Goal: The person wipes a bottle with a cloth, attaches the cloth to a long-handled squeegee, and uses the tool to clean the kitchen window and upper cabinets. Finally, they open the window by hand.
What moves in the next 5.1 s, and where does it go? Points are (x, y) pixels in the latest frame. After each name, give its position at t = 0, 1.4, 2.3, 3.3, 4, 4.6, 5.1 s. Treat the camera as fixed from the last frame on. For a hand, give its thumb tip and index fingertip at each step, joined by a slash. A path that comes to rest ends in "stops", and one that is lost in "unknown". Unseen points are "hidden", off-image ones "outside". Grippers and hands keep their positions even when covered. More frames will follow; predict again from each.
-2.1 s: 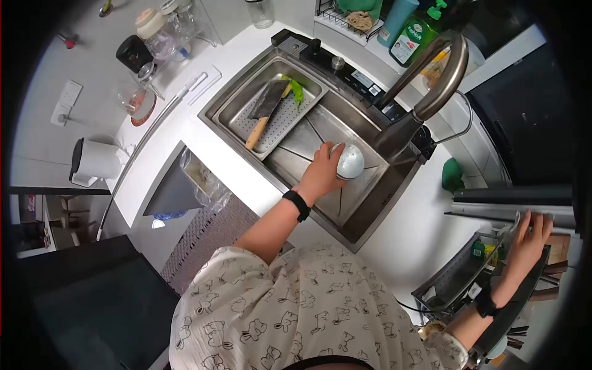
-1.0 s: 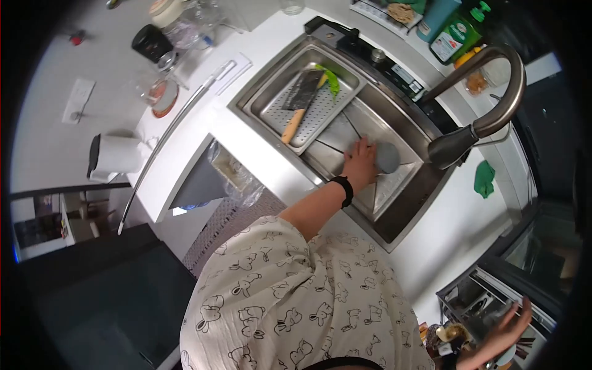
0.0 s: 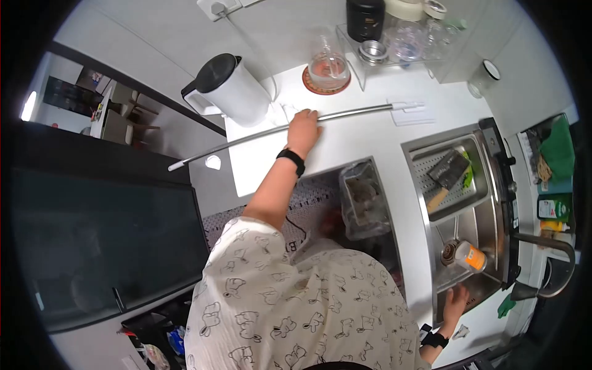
long-handled squeegee mop: (290, 126) (496, 50) hidden outside stops
white cleaning cloth: (280, 113) (283, 112) (482, 240) (490, 251) (473, 279) (476, 272) (499, 241)
left hand: (319, 128)/(315, 111) (290, 122)/(278, 119) (483, 222)/(494, 226) (483, 259)/(491, 246) (462, 288)/(468, 282) (474, 263)/(484, 256) (497, 245)/(502, 241)
right hand: (451, 292)/(459, 285) (461, 138)/(466, 135) outside outside stops

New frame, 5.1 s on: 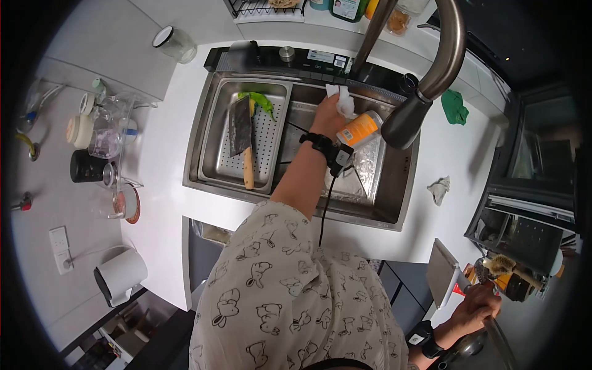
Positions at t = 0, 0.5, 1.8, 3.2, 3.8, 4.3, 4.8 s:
long-handled squeegee mop: (494, 333) (498, 366) hidden outside (467, 365) (471, 347) (448, 334)
white cleaning cloth: (341, 100) (324, 150) (312, 147) (405, 182) (412, 242) (409, 240) (408, 248)
left hand: (347, 105)/(348, 93) (320, 146)/(327, 143) (325, 150)/(320, 143) (410, 189)/(423, 164) (398, 236)/(408, 224) (381, 261)/(390, 257) (393, 259)/(402, 250)
right hand: (487, 311)/(478, 301) (491, 325)/(482, 306) (488, 273)/(478, 276) (465, 357)/(458, 347) (465, 343)/(457, 334) (466, 315)/(468, 303) (437, 292)/(435, 286)

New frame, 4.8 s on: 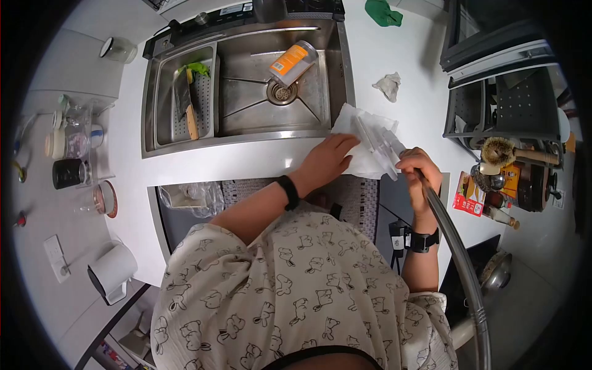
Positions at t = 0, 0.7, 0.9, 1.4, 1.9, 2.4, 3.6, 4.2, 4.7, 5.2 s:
long-handled squeegee mop: (451, 236) (434, 251) (433, 225) (481, 218) (497, 198) (492, 208) (497, 200) (498, 194) (504, 165) (480, 127)
white cleaning cloth: (361, 142) (363, 144) (360, 142) (356, 132) (355, 129) (359, 130) (358, 136) (362, 122) (374, 111) (374, 95)
left hand: (350, 162)/(356, 146) (354, 164)/(368, 146) (354, 157)/(368, 142) (359, 166)/(369, 136) (357, 182)/(361, 167) (363, 199)/(374, 181) (340, 170)/(342, 166) (434, 152)/(424, 148) (442, 141)/(432, 137) (479, 137)/(463, 133)
right hand: (409, 174)/(402, 166) (394, 190)/(402, 180) (429, 311)/(442, 277) unknown

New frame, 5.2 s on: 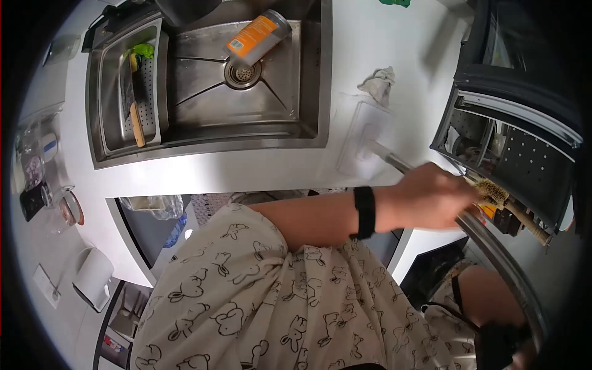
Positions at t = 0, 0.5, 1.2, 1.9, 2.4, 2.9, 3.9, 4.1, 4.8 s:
long-handled squeegee mop: (481, 236) (477, 320) hidden hidden hidden hidden hidden hidden hidden
white cleaning cloth: (356, 137) (336, 203) hidden hidden hidden hidden hidden hidden hidden
left hand: (476, 226)/(459, 211) (400, 249)/(427, 212) outside unknown

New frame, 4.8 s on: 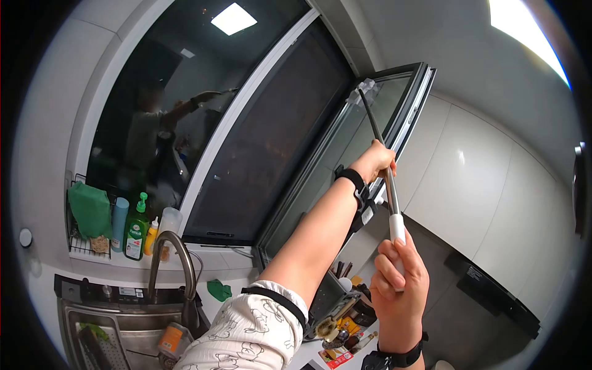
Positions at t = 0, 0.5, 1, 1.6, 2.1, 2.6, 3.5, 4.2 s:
long-handled squeegee mop: (387, 171) (475, 223) (505, 252) (370, 244) (355, 201) (342, 243) (296, 322) (286, 342)
white cleaning cloth: (363, 92) (452, 97) (516, 117) (375, 128) (350, 119) (345, 146) (298, 230) (274, 261)
left hand: (393, 156)/(392, 160) (470, 200)/(455, 184) (492, 221)/(482, 206) (374, 271)/(359, 239) (362, 202)/(352, 186) (341, 236)/(333, 229) (298, 323)/(290, 316) (291, 343)/(280, 337)
right hand: (402, 241)/(398, 217) (494, 337)/(487, 308) (506, 363)/(505, 333) outside/(357, 358) (349, 292)/(354, 275) (334, 341)/(342, 324) outside outside

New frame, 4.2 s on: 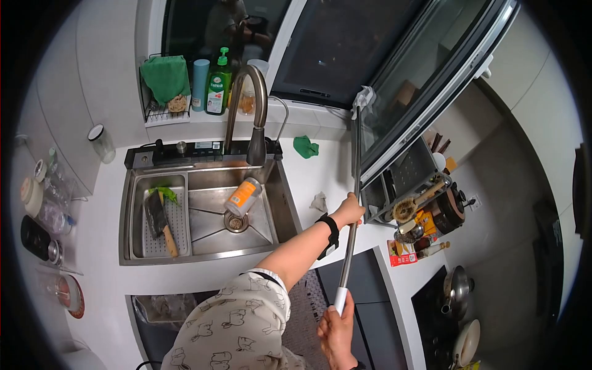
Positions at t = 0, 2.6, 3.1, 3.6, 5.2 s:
long-handled squeegee mop: (356, 203) hidden hidden (539, 110) (414, 222)
white cleaning cloth: (363, 100) hidden hidden hidden (404, 95)

